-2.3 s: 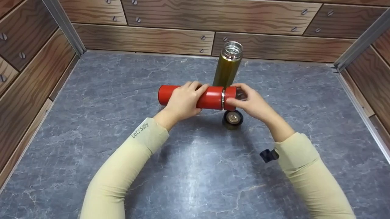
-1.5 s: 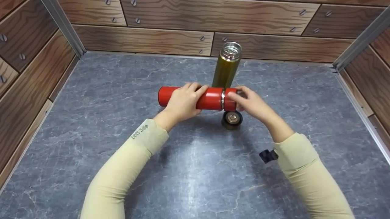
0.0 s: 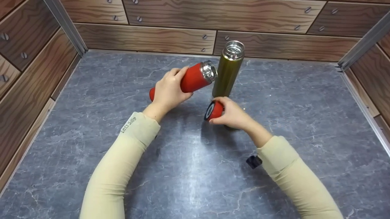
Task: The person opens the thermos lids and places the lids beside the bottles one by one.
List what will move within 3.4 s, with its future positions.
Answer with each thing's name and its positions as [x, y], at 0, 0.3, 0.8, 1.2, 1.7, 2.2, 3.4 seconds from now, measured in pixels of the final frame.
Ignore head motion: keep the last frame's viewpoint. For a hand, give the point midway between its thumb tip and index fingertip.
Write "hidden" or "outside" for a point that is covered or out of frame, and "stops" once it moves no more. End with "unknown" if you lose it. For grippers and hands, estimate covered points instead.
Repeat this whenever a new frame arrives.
red thermos bottle: [184, 82] [182, 81] [182, 82] [182, 82] [185, 77] [185, 74] [191, 72]
red thermos lid: [214, 111] [203, 116] [198, 119] [197, 121] stops
left hand: [197, 84] [194, 83] [194, 83] [194, 84] [192, 81] [191, 76] [199, 72]
right hand: [217, 113] [207, 120] [203, 123] [205, 123] [205, 121] [228, 106] [254, 101]

